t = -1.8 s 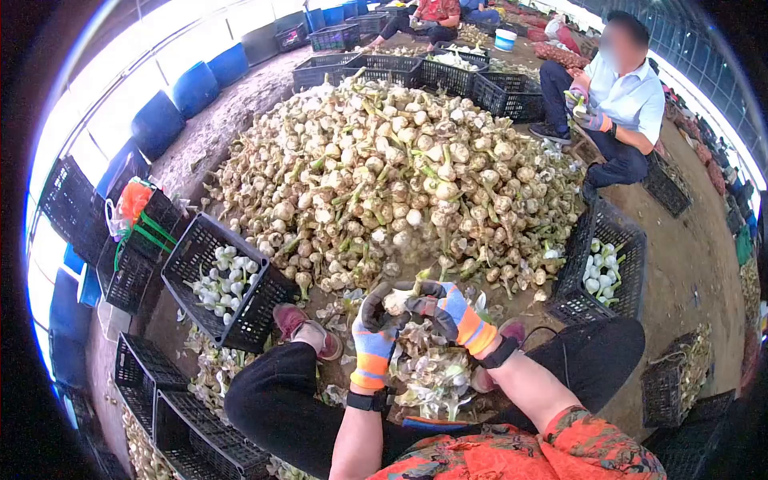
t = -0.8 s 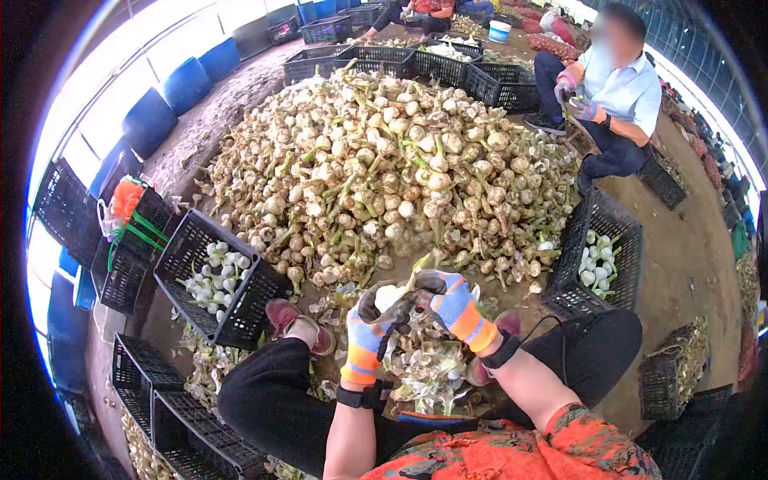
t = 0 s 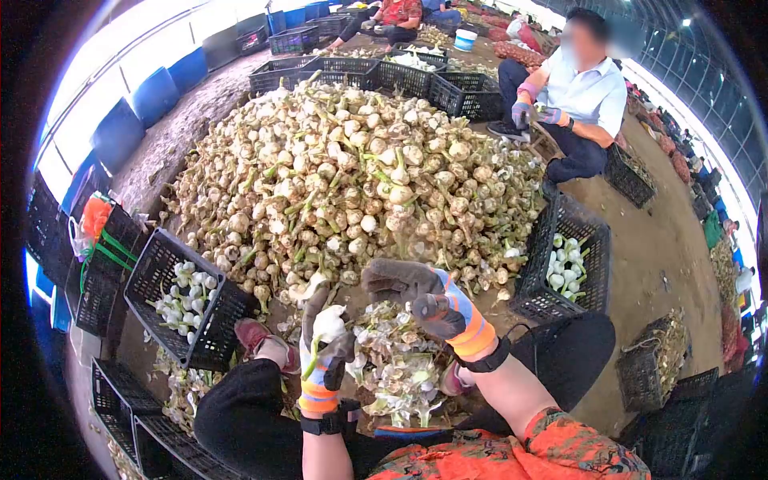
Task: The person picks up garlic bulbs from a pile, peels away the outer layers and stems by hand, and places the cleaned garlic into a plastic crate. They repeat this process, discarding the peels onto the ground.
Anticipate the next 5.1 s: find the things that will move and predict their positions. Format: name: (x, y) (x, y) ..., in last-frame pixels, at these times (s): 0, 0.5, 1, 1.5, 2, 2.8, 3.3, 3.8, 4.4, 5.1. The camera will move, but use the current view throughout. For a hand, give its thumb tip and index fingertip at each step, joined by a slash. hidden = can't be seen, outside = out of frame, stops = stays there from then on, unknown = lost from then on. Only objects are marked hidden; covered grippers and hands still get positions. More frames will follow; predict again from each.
garlic bulb with stem: (329, 324) (337, 328) (343, 329) (348, 331) (347, 320) (357, 311) (360, 317) (347, 314) (345, 315) (363, 320)
left hand: (326, 322)/(321, 293) (354, 333)/(329, 299) (366, 334)/(340, 299) (374, 344)/(344, 303) (359, 330)/(332, 301) (357, 326)/(349, 305) (362, 330)/(359, 316) (341, 328)/(330, 312) (335, 329)/(332, 322) (372, 341)/(373, 332)
right hand: (422, 304)/(381, 267) (428, 310)/(381, 279) (441, 335)/(417, 331) (429, 299)/(403, 288) (390, 328)/(371, 312) (383, 318)/(375, 307) (377, 325)/(381, 314) (376, 326)/(375, 312) (383, 305)/(379, 297) (376, 317)/(371, 312)

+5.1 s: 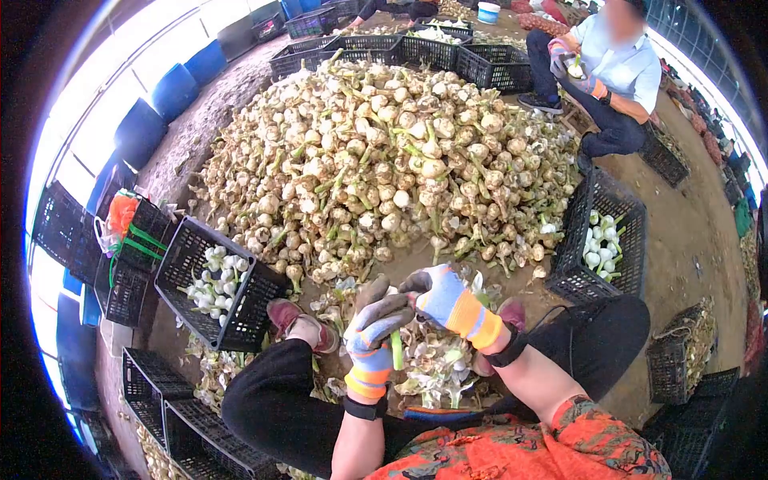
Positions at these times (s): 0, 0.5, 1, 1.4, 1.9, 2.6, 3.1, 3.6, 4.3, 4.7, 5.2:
garlic bulb with stem: (395, 300) (345, 299) hidden hidden hidden hidden hidden hidden hidden hidden hidden
garlic bulb with stem: hidden hidden hidden (370, 261) (374, 278) (379, 287) (375, 289) (375, 285) (375, 296) (376, 302) (372, 288)
left hand: (404, 323)/(404, 313) (318, 312)/(317, 290) (264, 300)/(277, 282) (338, 285)/(336, 282) (379, 288)/(357, 266) (394, 302)/(360, 274) (388, 306)/(358, 274) (387, 302)/(359, 270) (384, 318)/(375, 275) (403, 318)/(375, 276) (375, 305)/(353, 274)
right hand: (408, 297)/(404, 291) (405, 295)/(406, 293) (403, 269)/(404, 258) (367, 264)/(370, 249) (378, 269)/(378, 256) (393, 281)/(386, 261) (403, 288)/(395, 268) (400, 281)/(394, 261) (428, 260)/(420, 246) (402, 310)/(388, 281) (398, 305)/(396, 279)

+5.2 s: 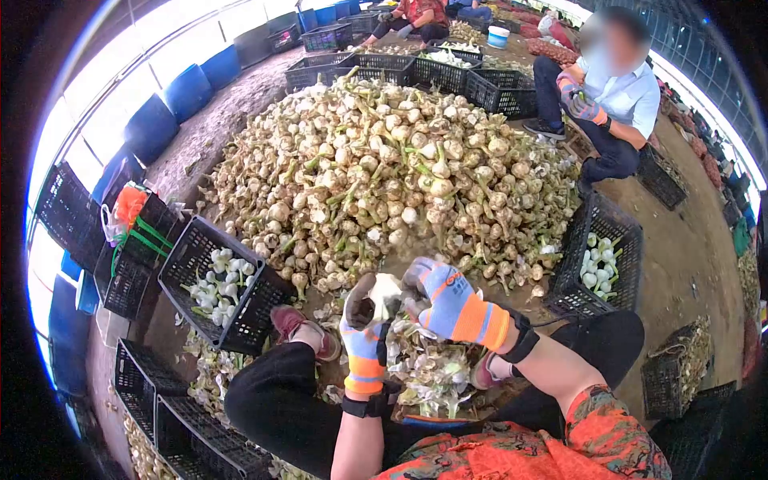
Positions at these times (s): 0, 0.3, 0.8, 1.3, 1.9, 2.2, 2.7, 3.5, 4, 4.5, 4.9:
garlic bulb with stem: (385, 292) (385, 292) (345, 294) hidden hidden hidden hidden hidden hidden hidden hidden
garlic bulb with thick green stem: hidden hidden hidden hidden (362, 278) (381, 290) (394, 297) (383, 304) (400, 320) (390, 305) (386, 297)
left hand: (387, 307)/(367, 278) (374, 303)/(369, 291) (323, 297)/(327, 280) (290, 294)/(302, 283) (374, 287)/(349, 264) (378, 297)/(368, 271) (407, 314)/(380, 286) (371, 302)/(370, 283) (418, 337)/(394, 287) (394, 316)/(373, 289) (368, 305)/(368, 290)
right hand: (410, 307)/(409, 283) (416, 270)/(424, 253) (424, 336)/(424, 330) (370, 252)/(372, 245) (365, 264)/(365, 256) (388, 279)/(386, 269) (418, 293)/(407, 272) (415, 302)/(408, 291) (431, 307)/(425, 281) (417, 314)/(412, 301) (419, 283)/(419, 267)

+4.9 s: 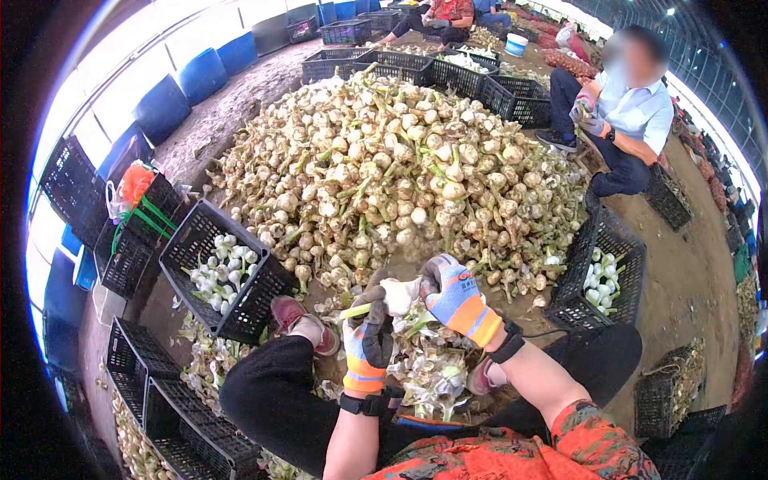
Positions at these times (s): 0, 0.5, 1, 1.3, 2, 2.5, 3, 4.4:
garlic bulb with thick green stem: (395, 296) (320, 283) hidden hidden hidden hidden hidden hidden
garlic bulb with stem: hidden hidden (360, 271) (360, 282) (395, 296) (403, 299) (395, 299) (428, 301)
left hand: (377, 303)/(378, 288) (291, 294)/(304, 275) (330, 291)/(307, 282) (373, 291)/(348, 265) (410, 305)/(386, 277) (413, 313)/(394, 278) (398, 299)/(394, 281) (395, 299)/(393, 297)
right hand: (429, 285)/(430, 269) (413, 297)/(408, 291) (363, 266)/(365, 261) (382, 265)/(374, 265) (416, 286)/(409, 279) (429, 303)/(423, 286) (421, 305)/(419, 288) (442, 312)/(438, 286)

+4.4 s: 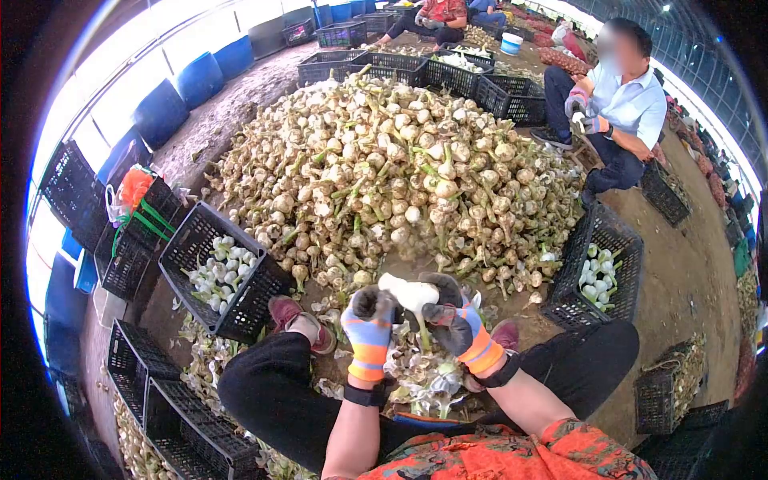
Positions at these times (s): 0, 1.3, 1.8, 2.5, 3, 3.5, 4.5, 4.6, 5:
garlic bulb with stem: hidden hidden (387, 286) (454, 294) (427, 296) (423, 289) (433, 309) (427, 302) (434, 291)
left hand: (384, 294)/(383, 292) (364, 311)/(360, 313) (381, 277)/(384, 273) (468, 312)/(448, 270) (448, 312)/(418, 281) (434, 310)/(405, 272) (437, 325)/(431, 288) (430, 312)/(420, 279) (421, 299)/(417, 284)
right hand: (431, 306)/(426, 280) (366, 279)/(363, 270) (418, 313)/(415, 307) (477, 283)/(457, 275) (435, 292)/(435, 278) (452, 296)/(448, 273) (467, 269)/(465, 259) (458, 282)/(454, 262) (448, 297)/(432, 277)

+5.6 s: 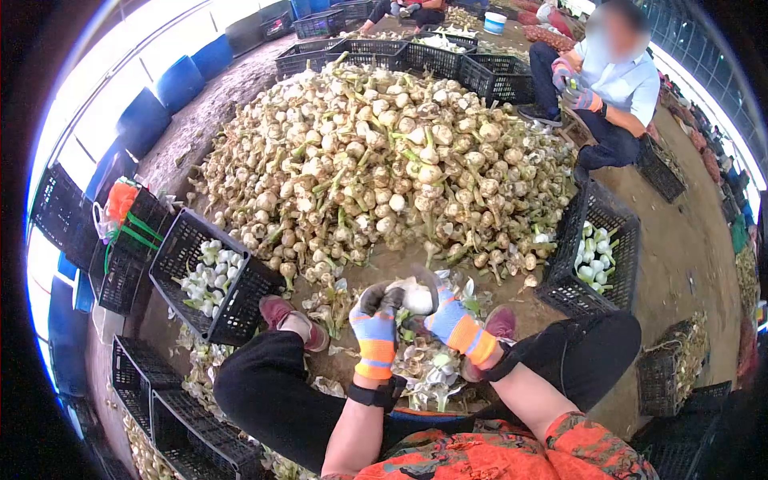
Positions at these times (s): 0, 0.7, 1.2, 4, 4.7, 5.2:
garlic bulb with stem: (414, 296) (426, 272) (421, 279) hidden hidden hidden
garlic bulb with stem: hidden hidden hidden (458, 245) (391, 276) (391, 283)
left hand: (390, 289)/(387, 283) (417, 287)/(405, 272) (410, 287)/(402, 280) (387, 303)/(363, 294) (403, 289)/(385, 265) (405, 294)/(382, 268)
right hand: (407, 317)/(415, 272) (445, 293)/(430, 281) (427, 306)/(427, 280) (471, 248)/(467, 239) (402, 260)/(400, 257) (401, 278)/(396, 272)

